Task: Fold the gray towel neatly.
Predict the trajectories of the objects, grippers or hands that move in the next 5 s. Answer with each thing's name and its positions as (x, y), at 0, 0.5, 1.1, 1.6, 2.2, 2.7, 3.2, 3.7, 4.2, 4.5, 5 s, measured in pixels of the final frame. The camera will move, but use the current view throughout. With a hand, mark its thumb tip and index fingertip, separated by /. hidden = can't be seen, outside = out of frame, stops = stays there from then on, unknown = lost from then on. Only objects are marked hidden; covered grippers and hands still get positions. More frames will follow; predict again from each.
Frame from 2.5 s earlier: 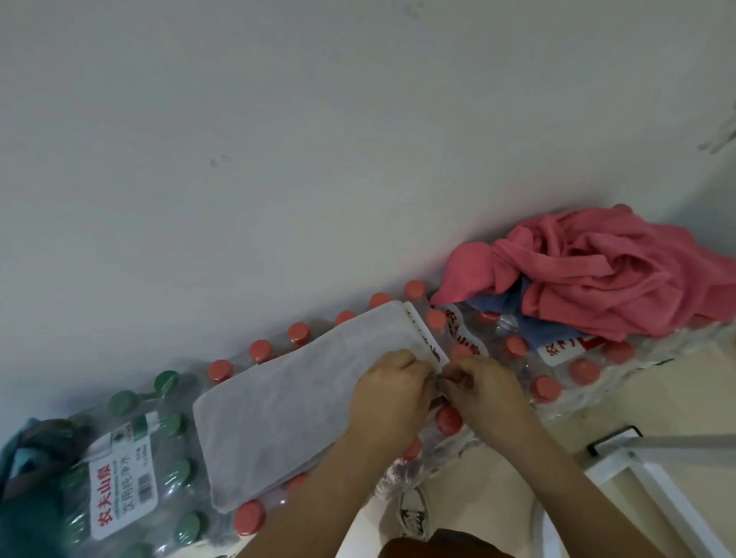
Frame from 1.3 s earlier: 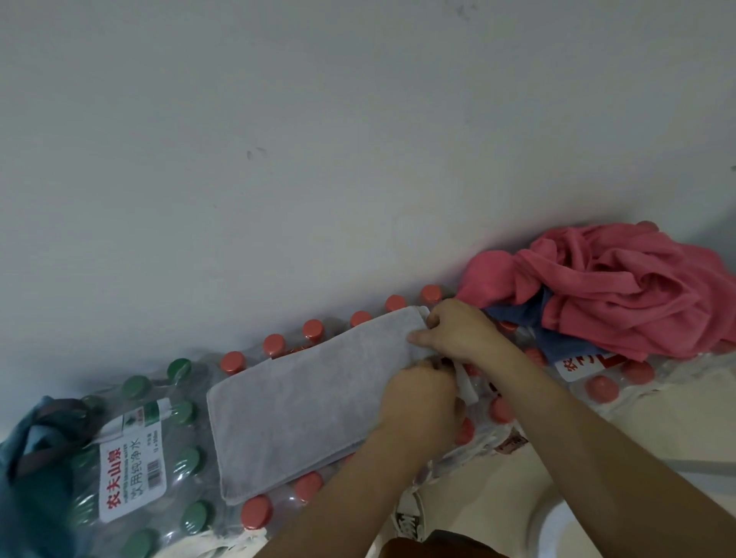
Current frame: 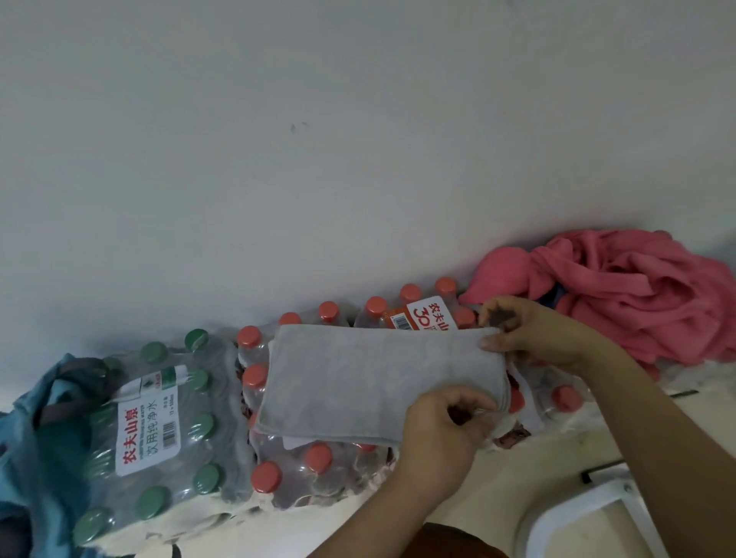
gray towel: (382, 382) (329, 391) (335, 390) (336, 391) (331, 389) (334, 383) (242, 304) (283, 390) (296, 399) (291, 388) (277, 404)
left hand: (494, 414)/(499, 407) (369, 408)/(373, 392) (273, 416)/(277, 401) (262, 408)/(261, 413) (249, 403)/(253, 424) (271, 390)/(264, 402) (222, 335)/(210, 333) (264, 446)/(283, 408) (324, 397)/(287, 367) (323, 405)/(283, 349) (286, 486)/(284, 431)
right hand: (481, 348)/(483, 332) (377, 313)/(368, 317) (292, 347)/(288, 344) (281, 343)/(284, 333) (281, 338)/(281, 332) (291, 346)/(279, 339) (278, 282)/(248, 280) (301, 365)/(286, 351) (309, 378)/(285, 357) (314, 435)/(300, 406) (295, 465)/(283, 397)

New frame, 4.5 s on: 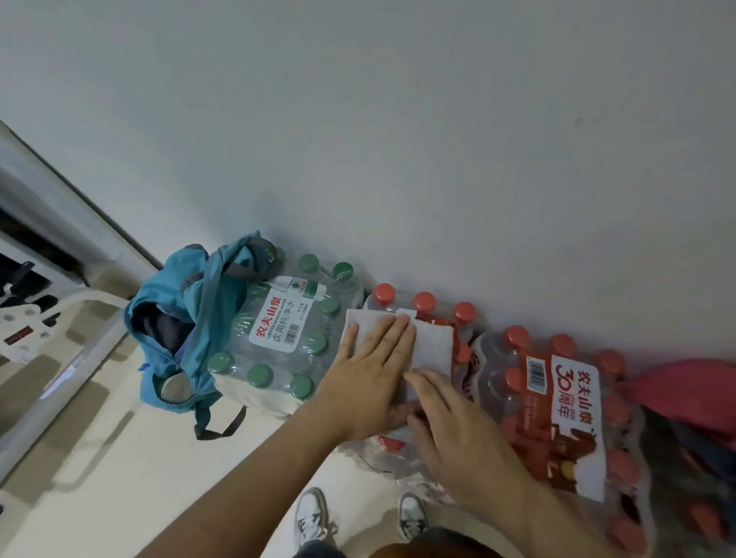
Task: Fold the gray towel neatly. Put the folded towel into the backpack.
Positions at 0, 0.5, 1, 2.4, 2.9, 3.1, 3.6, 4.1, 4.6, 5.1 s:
gray towel: (403, 364) (384, 368) (383, 372) (398, 354) (395, 352) (398, 355) (422, 339) (323, 351) (71, 321) (48, 227)
turquoise backpack: (190, 324) (190, 324) (190, 324) (190, 324) (190, 324) (190, 324) (190, 324) (190, 324) (190, 324) (206, 330)
left hand: (423, 397)/(411, 324) (357, 440)/(376, 394) (365, 387)/(387, 365) (383, 315)/(366, 298) (371, 379)/(378, 328) (375, 362)/(394, 315) (409, 355)/(419, 323) (315, 332)/(314, 273) (64, 273)/(40, 203) (68, 222)/(40, 181)
right hand: (405, 419)/(404, 384) (374, 430)/(392, 366) (396, 432)/(397, 384) (418, 338)/(432, 338) (418, 359)/(410, 342) (411, 406)/(420, 345) (416, 363)/(424, 316) (322, 370)/(330, 295) (96, 296)/(86, 243) (210, 287)/(201, 255)

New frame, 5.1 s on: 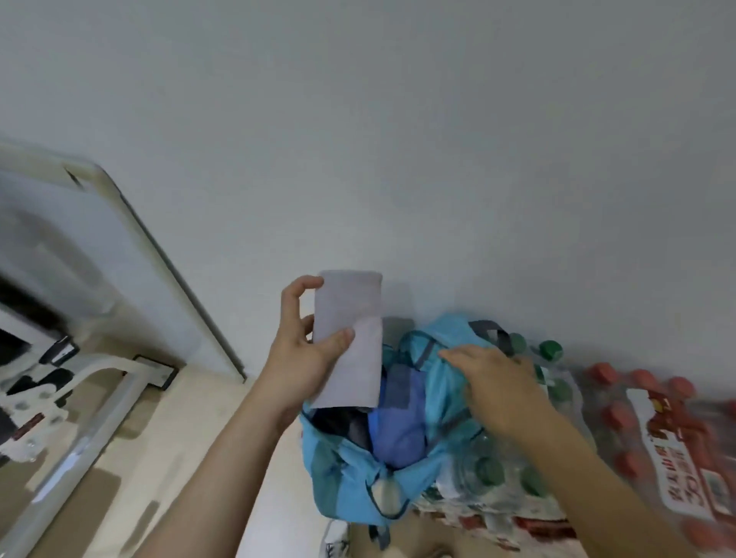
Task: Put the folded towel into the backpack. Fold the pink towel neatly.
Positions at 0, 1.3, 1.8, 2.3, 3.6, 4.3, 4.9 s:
gray towel: (348, 339) (421, 407) (427, 423) stops
turquoise backpack: (397, 420) (396, 408) (424, 424) stops
left hand: (349, 328)/(325, 283) (425, 424)/(431, 364) (433, 378)/(451, 370) (631, 539)/outside outside outside outside
right hand: (472, 385)/(437, 346) (515, 413)/(505, 364) (568, 435)/(574, 396) outside outside outside outside

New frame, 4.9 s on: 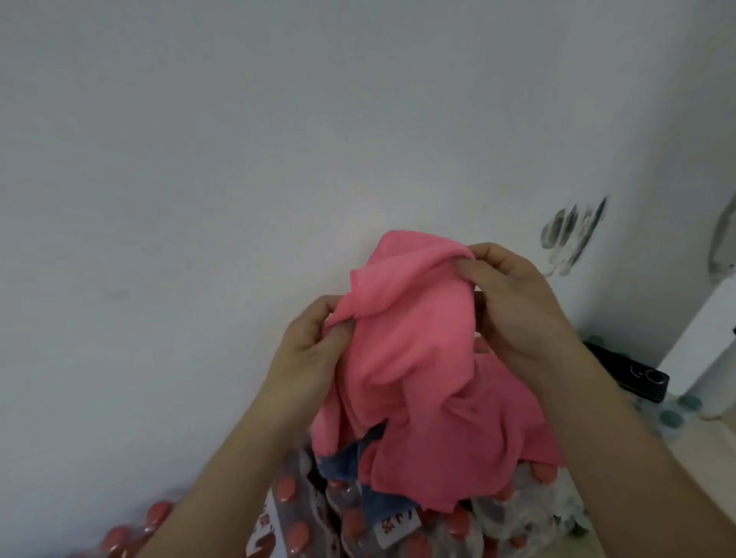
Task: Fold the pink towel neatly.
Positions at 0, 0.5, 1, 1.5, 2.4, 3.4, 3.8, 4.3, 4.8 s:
pink towel: (412, 368) (319, 448) outside outside (297, 543) outside outside outside outside
left hand: (351, 319)/(370, 308) (228, 418)/(235, 378) outside outside outside outside outside outside outside
right hand: (452, 264)/(448, 265) (251, 386)/(230, 382) outside (258, 515)/(268, 525) outside outside outside outside outside

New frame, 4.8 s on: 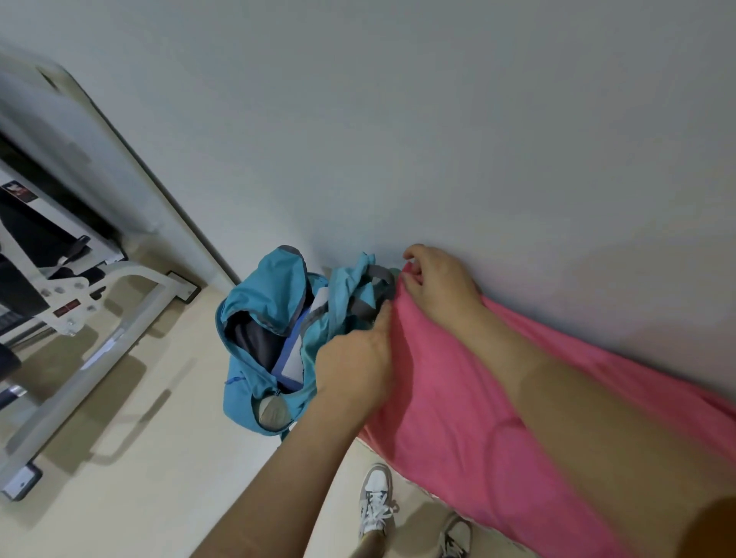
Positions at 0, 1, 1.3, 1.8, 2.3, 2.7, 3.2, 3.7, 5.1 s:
pink towel: (535, 431) (613, 473) (589, 472) (572, 446) (620, 465) (682, 479) (680, 482) (668, 496) (648, 488)
left hand: (372, 339)/(384, 283) (388, 414)/(412, 377) (602, 448)/(631, 435) outside outside outside outside outside outside
right hand: (407, 274)/(406, 256) (490, 367)/(494, 330) outside outside outside outside outside outside outside

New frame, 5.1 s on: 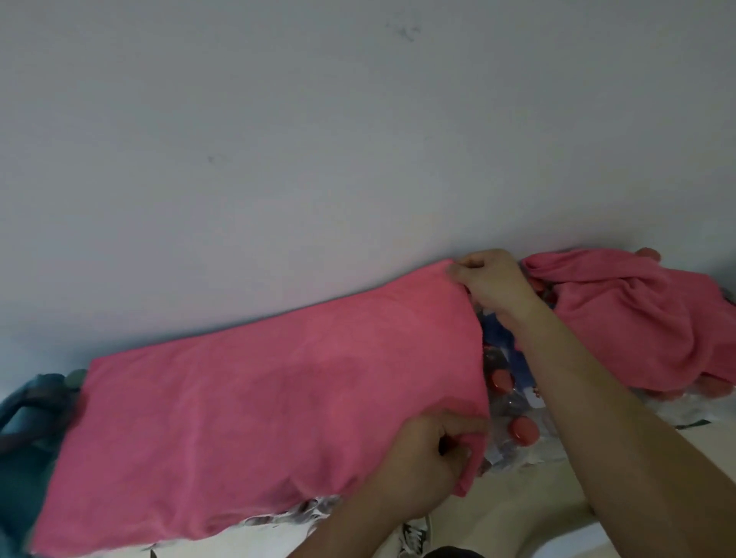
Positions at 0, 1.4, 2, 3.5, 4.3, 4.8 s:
pink towel: (282, 408) (127, 477) (148, 461) (145, 465) outside outside
left hand: (453, 439)/(483, 427) outside/(3, 534) outside/(34, 529) outside outside outside
right hand: (449, 268)/(449, 281) (87, 343)/(81, 344) (88, 360)/(82, 364) (87, 363)/(63, 376) outside/(26, 328) (216, 415)/(250, 413)

